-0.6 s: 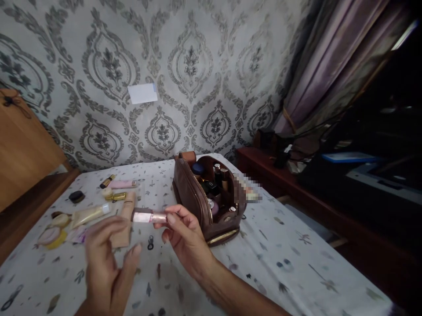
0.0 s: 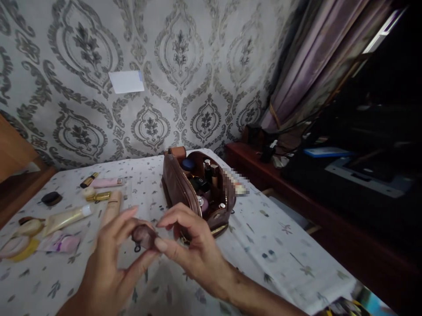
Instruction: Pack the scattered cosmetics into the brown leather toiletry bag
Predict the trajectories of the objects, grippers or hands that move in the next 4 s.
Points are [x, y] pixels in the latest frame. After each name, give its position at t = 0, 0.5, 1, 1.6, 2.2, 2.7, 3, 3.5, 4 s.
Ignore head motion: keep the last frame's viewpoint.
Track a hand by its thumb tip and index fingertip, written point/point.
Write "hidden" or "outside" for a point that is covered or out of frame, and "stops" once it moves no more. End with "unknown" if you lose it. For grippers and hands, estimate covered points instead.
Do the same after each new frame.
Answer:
pink lip gloss tube: [144, 236] [169, 237] [211, 220] [228, 183] [212, 192] [212, 197] [212, 194] hidden hidden
left hand: [154, 243]/[140, 211] [162, 238]/[160, 206] unknown
right hand: [153, 243]/[154, 235] [170, 243]/[165, 234] [222, 224]/[222, 207] [237, 185]/[235, 173] [216, 191]/[212, 192] [214, 192]/[213, 196] [221, 184]/[214, 188] [215, 203]/[222, 202] [210, 212]/[220, 200]

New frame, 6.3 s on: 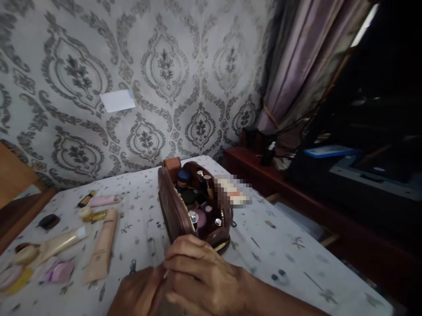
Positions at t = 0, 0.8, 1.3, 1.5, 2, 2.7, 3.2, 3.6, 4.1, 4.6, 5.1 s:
small jar with bright yellow lid: [15, 278] [15, 278] [10, 277] [8, 276] [71, 250] [123, 248] [122, 253] [117, 249] [116, 249] [117, 244] [118, 246]
left hand: [155, 288]/[169, 269] [87, 250]/[97, 240] [21, 264]/[21, 250] [17, 270]/[10, 264] [56, 250]/[69, 237] [105, 249]/[120, 240] [122, 257]/[122, 241] [108, 248]/[116, 235] [104, 249]/[116, 239] [100, 249]/[113, 237] [105, 257]/[115, 236]
right hand: [164, 297]/[170, 289] [108, 269]/[110, 289] [107, 269]/[111, 289] [106, 270]/[112, 289] [104, 276]/[105, 265] [110, 262]/[116, 240] [116, 266]/[121, 237] [109, 268]/[120, 245] [118, 246]/[118, 246] [111, 254]/[119, 247] [122, 241]/[119, 262]

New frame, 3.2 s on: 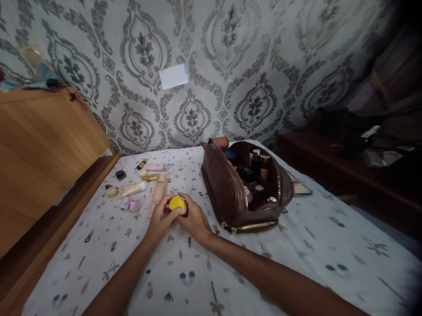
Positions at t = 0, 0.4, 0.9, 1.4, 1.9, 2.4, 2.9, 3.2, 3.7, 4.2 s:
small jar with bright yellow lid: [177, 205] [174, 202] [173, 201] [173, 198] [175, 199] [170, 200] [172, 201] [174, 199] [171, 202] [179, 207]
left hand: [180, 206]/[178, 197] [172, 197]/[174, 191] [169, 197]/[173, 194] [166, 196]/[170, 193] [171, 202]/[173, 192] [171, 202]/[171, 191] [174, 207]/[171, 193] [171, 202]/[169, 192] [171, 204]/[167, 192] [166, 197]/[166, 194]
right hand: [174, 213]/[176, 195] [172, 211]/[177, 199] [179, 198]/[175, 199] [174, 202]/[176, 201] [182, 195]/[177, 210] [170, 209]/[174, 199] [177, 201]/[176, 195] [175, 206]/[179, 195] [171, 213]/[175, 192] [169, 216]/[172, 198]

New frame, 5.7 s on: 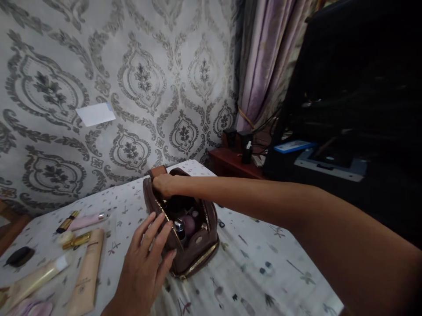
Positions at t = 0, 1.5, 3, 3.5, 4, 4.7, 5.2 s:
small jar with black lid: [20, 256] [20, 256] [18, 254] [27, 247] [95, 274] [97, 279] [100, 281]
left hand: [166, 244]/[174, 222] [161, 252]/[172, 230] [27, 251]/[19, 245] [28, 239]/[37, 240] [83, 271]/[99, 259] [73, 280]/[95, 270] [72, 281]/[92, 269]

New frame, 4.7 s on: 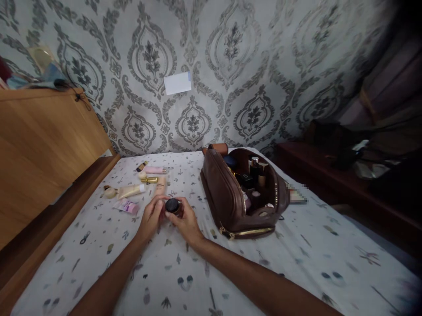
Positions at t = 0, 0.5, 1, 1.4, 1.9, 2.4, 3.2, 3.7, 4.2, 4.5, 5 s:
small jar with black lid: [172, 206] [176, 208] [178, 205] [197, 170] [235, 141] [241, 141] hidden hidden hidden hidden hidden
left hand: [162, 199]/[169, 201] [161, 199]/[166, 200] [161, 198]/[165, 198] [163, 200]/[168, 200] [167, 199]/[170, 200] [202, 208]/[204, 210] [204, 217]/[206, 221] [205, 217]/[207, 221] [206, 217]/[208, 221] [199, 210]/[201, 214] [149, 182]/[151, 188]
right hand: [167, 213]/[171, 204] [167, 216]/[172, 206] [167, 213]/[174, 203] [183, 181]/[192, 168] [221, 154]/[225, 146] [231, 152]/[224, 140] [241, 165]/[231, 162] unknown

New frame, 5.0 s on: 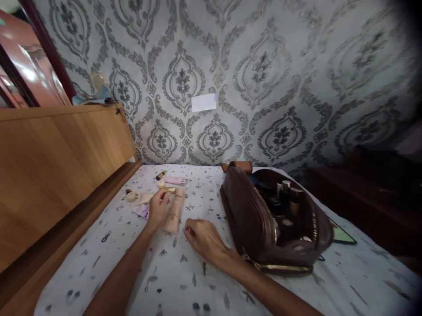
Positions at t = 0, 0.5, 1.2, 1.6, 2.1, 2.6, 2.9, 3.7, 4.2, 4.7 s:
small pale yellow jar: [161, 183] [165, 189] [175, 202] [185, 214] [187, 217] stops
small pale yellow jar: [131, 197] [131, 197] [131, 197] [131, 197] [131, 197] [131, 197] [131, 197] [125, 196] [158, 211] [163, 212]
left hand: [170, 192]/[170, 197] [165, 181]/[162, 177] [174, 201]/[176, 196] [188, 220]/[186, 205] [185, 216]/[187, 210] [181, 213]/[189, 220] [177, 210]/[183, 214] [134, 200]/[133, 199] [156, 202]/[162, 213] [168, 218]/[165, 204]
right hand: [188, 230]/[187, 235] [182, 231]/[184, 240] [185, 223]/[184, 214] [185, 224]/[186, 207] [185, 223]/[188, 211] [183, 224]/[185, 213] [183, 224]/[185, 215] [183, 225]/[184, 219] [183, 225]/[184, 217] [183, 223]/[185, 214]

